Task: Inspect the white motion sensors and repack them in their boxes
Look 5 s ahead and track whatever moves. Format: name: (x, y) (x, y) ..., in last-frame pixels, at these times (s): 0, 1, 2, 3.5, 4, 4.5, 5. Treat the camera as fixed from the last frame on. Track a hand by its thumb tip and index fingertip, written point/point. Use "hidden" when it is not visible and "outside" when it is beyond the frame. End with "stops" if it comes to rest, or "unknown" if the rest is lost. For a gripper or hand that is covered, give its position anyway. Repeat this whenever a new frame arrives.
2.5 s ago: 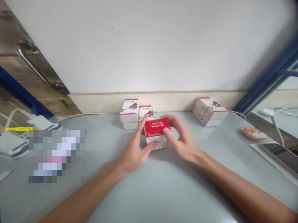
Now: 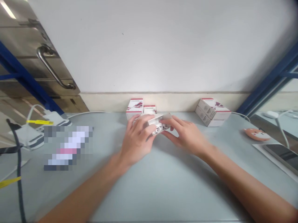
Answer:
white and red sensor box: (154, 125) (158, 123) (157, 127) (157, 137) (160, 126) (156, 126) (153, 132)
white motion sensor: hidden hidden (157, 125) hidden hidden (174, 115) (189, 112)
clear plastic bag: hidden hidden hidden hidden hidden (175, 114) (189, 112)
white mounting plate: hidden hidden (181, 110) hidden hidden (179, 125) (179, 125)
small white swivel joint: (164, 126) hidden (172, 130) stops
left hand: (153, 131)/(158, 130) (153, 133)/(160, 126) (156, 135)/(156, 127) (157, 140)/(172, 132) (157, 134)/(158, 120) (153, 133)/(158, 119) (153, 132)/(159, 124)
right hand: (163, 133)/(162, 124) (174, 127)/(170, 124) (179, 114)/(180, 111) (166, 127)/(164, 128) (173, 119)/(173, 121) (182, 109)/(181, 112) (193, 105)/(196, 107)

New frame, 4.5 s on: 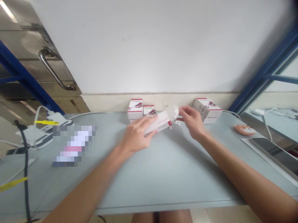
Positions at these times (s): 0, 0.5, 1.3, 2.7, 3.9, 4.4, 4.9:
white and red sensor box: (156, 123) (154, 128) (128, 132) stops
white motion sensor: (171, 113) (185, 110) (166, 134) (173, 137) (162, 137) (165, 140) (168, 145)
clear plastic bag: (173, 113) (185, 110) (166, 131) (183, 113) (177, 113) stops
left hand: (153, 130)/(157, 117) (153, 130)/(159, 122) (165, 129)/(166, 127) (177, 146)/(174, 132) (156, 135)/(169, 134) (160, 134)/(171, 144) (163, 137)/(171, 148)
right hand: (179, 108)/(178, 110) (189, 104)/(191, 106) (170, 115)/(171, 123) (194, 102)/(197, 98) (173, 114)/(172, 122) (188, 100)/(186, 107) (222, 85)/(218, 93)

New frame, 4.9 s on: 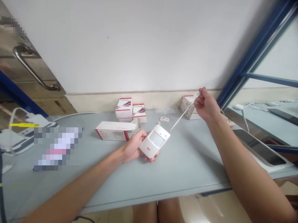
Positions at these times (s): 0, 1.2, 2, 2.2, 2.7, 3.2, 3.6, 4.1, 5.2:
white motion sensor: (155, 141) (149, 138) (148, 137) (148, 137) (151, 138) (150, 138) (151, 138) (150, 138) (149, 141)
left hand: (149, 134)/(157, 144) (143, 131)/(154, 137) (144, 126)/(154, 138) (145, 127)/(154, 135) (148, 129)/(153, 134) (148, 129)/(154, 133) (148, 128)/(154, 133) (147, 128)/(153, 131) (143, 135)/(150, 138)
right hand: (202, 83)/(200, 91) (162, 108)/(161, 114) (155, 121)/(158, 129) (156, 121)/(158, 128) (156, 121)/(157, 127) (157, 121)/(157, 128) (157, 121)/(156, 127) (156, 120)/(155, 126) (156, 122)/(155, 129)

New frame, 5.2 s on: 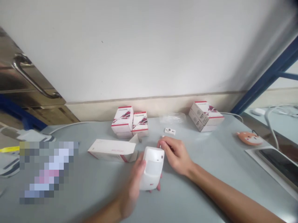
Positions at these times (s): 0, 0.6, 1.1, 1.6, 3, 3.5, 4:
white motion sensor: (152, 168) (150, 166) (151, 163) (150, 160) (152, 156) stops
left hand: (144, 159)/(153, 158) (145, 155)/(153, 156) (145, 152)/(155, 153) (143, 149)/(160, 157) (145, 151)/(160, 153) (145, 151)/(159, 154) (143, 149)/(158, 153)
right hand: (160, 143)/(159, 152) (159, 142)/(158, 151) (161, 139)/(159, 147) (160, 137)/(159, 146) (160, 134)/(162, 144) stops

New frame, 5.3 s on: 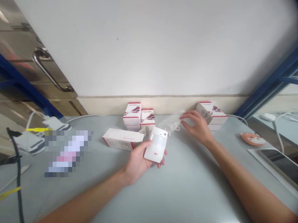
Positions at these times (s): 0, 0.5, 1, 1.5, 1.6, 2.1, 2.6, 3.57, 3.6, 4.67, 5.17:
white motion sensor: (156, 145) (157, 147) (159, 148) (157, 145) (158, 146) (156, 146) (159, 144) (170, 144) (169, 143) (165, 144) (167, 146)
clear plastic bag: (172, 123) (170, 124) (167, 125) (161, 122) (161, 123) (167, 122) (173, 127) (172, 138) (172, 138) (166, 142) (168, 144)
left hand: (151, 139)/(163, 143) (152, 140)/(164, 143) (155, 142)/(162, 135) (154, 140)/(155, 131) (155, 141)/(156, 132) (152, 137)/(160, 142) (155, 140)/(158, 137) (165, 154)/(163, 143) (165, 155)/(163, 143) (165, 152)/(160, 141) (169, 158)/(164, 144)
right hand: (183, 121)/(181, 120) (182, 123)/(179, 122) (180, 125)/(177, 123) (171, 133)/(165, 132) (171, 132)/(166, 131) (166, 144)/(159, 143) (166, 134)/(163, 137) unknown

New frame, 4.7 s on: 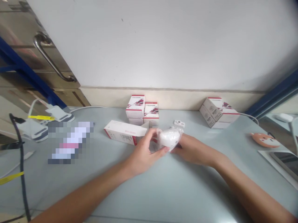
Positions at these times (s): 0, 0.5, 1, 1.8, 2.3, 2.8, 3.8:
white motion sensor: (169, 139) (170, 141) (166, 115) (175, 131) (170, 134) (175, 126) (172, 130)
clear plastic bag: (170, 138) (171, 139) (165, 114) (177, 130) (171, 132) (173, 126) (172, 130)
left hand: (169, 147)/(163, 136) (173, 153)/(167, 139) (168, 117)/(170, 115) (175, 138)/(172, 129) (168, 133)/(169, 129) (173, 143)/(160, 119) (163, 130)/(172, 125)
right hand: (171, 151)/(162, 143) (171, 156)/(162, 145) (183, 120)/(179, 128) (187, 114)/(185, 115) (186, 120)/(177, 122) (190, 116)/(196, 123) (190, 119)/(193, 124)

